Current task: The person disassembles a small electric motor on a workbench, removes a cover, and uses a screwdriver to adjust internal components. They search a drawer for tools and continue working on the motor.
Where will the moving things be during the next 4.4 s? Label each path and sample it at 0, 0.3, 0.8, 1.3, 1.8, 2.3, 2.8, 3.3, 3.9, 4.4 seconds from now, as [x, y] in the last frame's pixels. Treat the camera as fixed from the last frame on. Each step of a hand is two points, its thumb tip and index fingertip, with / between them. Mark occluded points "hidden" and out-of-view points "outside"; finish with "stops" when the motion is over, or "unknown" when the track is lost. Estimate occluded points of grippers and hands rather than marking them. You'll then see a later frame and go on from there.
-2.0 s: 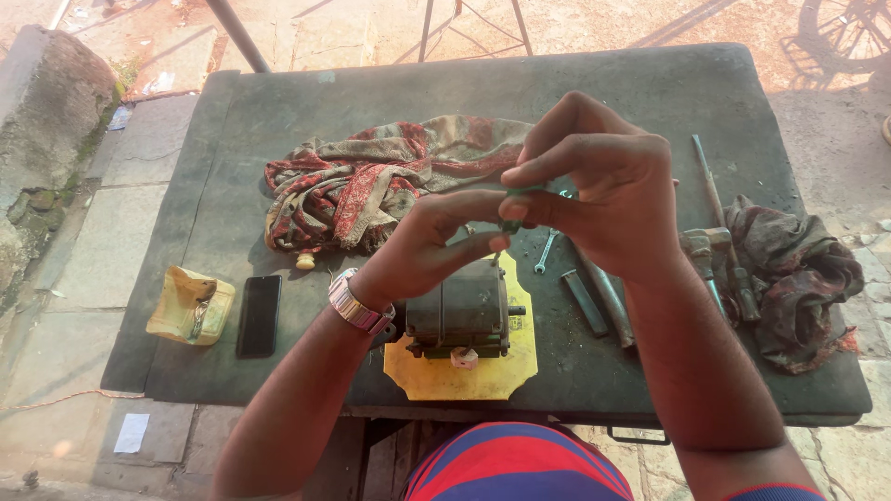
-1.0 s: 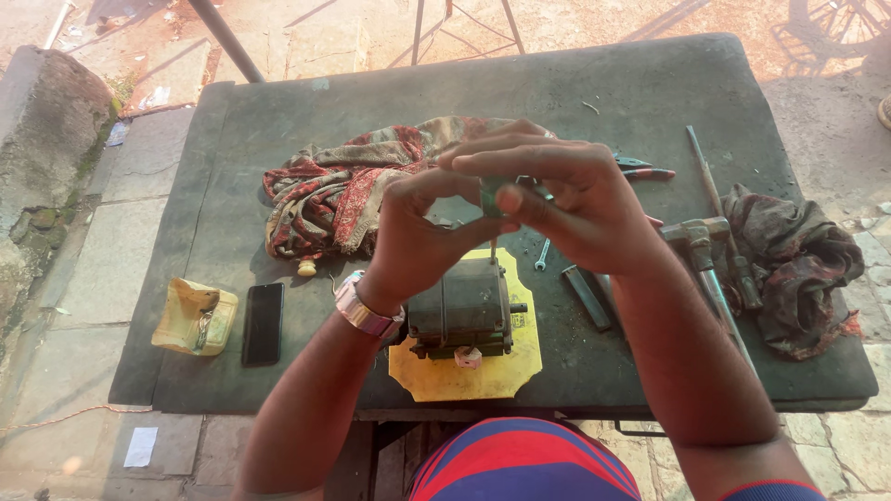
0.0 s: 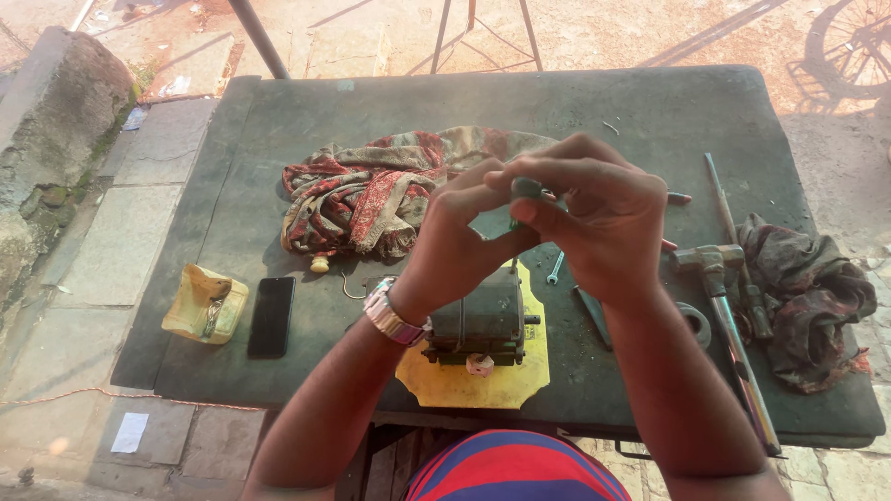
green-handled screwdriver: [522, 217] [516, 226] [498, 230] [426, 221] [388, 225] [368, 222] [388, 200] [369, 200] [349, 227] [357, 227]
left hand: [541, 235]/[529, 198] [516, 245]/[524, 224] [531, 251]/[527, 193] [389, 283]/[425, 239] [386, 294]/[408, 252] [378, 290]/[397, 238] [381, 294]/[390, 228] [386, 290]/[402, 241] [421, 306]/[407, 252] [423, 320]/[402, 253]
right hand: [519, 203]/[525, 163] [514, 225]/[504, 185] [494, 212]/[478, 183] [428, 201]/[435, 163] [389, 210]/[392, 168] [361, 193]/[374, 153] [420, 111]/[410, 143] [394, 105]/[376, 126] [357, 135]/[346, 168] [354, 150]/[371, 186]

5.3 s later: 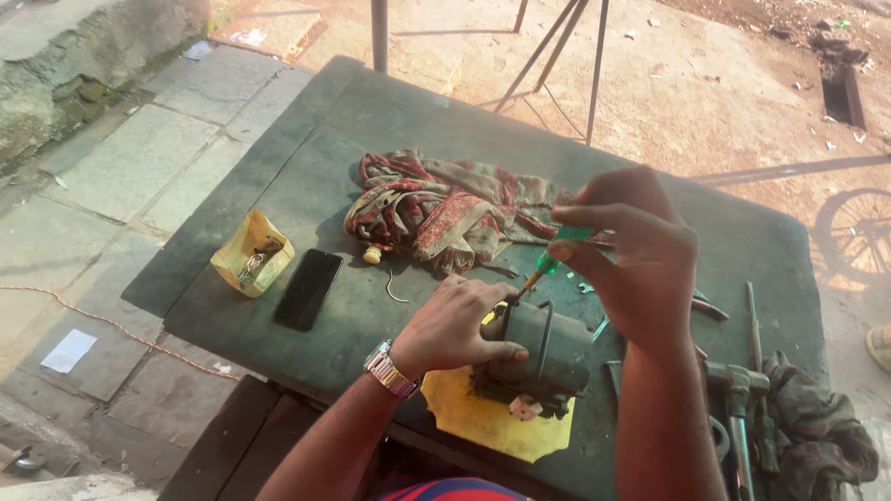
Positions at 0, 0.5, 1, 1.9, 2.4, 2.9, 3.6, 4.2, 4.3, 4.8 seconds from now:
green-handled screwdriver: [550, 257] [557, 263] [556, 260] [560, 245] [563, 261] [543, 261] [555, 248] [569, 246] [571, 252] [657, 278]
left hand: [524, 359]/[513, 290] [529, 369]/[509, 292] [553, 282]/[564, 232] [565, 276]/[565, 245] [566, 299]/[575, 282] [543, 317]/[578, 237] [512, 300]/[528, 298] [512, 298]/[529, 295] [511, 298]/[528, 295] [541, 284]/[549, 281]
right hand: [553, 243]/[562, 212] [566, 245]/[568, 220] [590, 233]/[570, 209] [578, 236]/[574, 190] [584, 245]/[592, 200] [562, 233]/[573, 197] [559, 231]/[584, 196] [583, 244]/[606, 207] [576, 239]/[613, 200] [647, 268]/[654, 227]

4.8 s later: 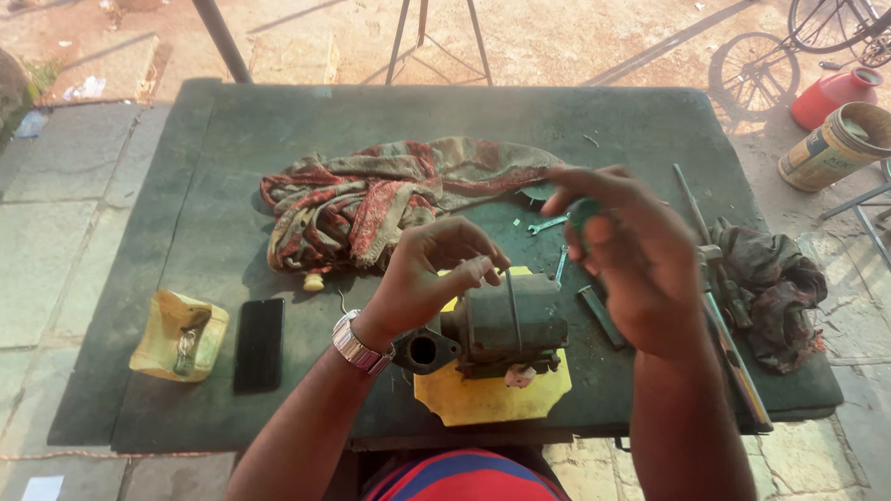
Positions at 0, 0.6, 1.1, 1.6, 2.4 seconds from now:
green-handled screwdriver: [585, 230] [614, 235] [542, 258] [601, 254] [463, 272]
left hand: [485, 265]/[492, 258] [550, 254]/[549, 228] [463, 268]/[451, 246] [441, 292]/[471, 265] [424, 323]/[459, 296]
right hand: [572, 224]/[562, 181] [576, 239]/[577, 228] [538, 264]/[543, 249] [692, 222]/[660, 204] [493, 220]/[508, 216]

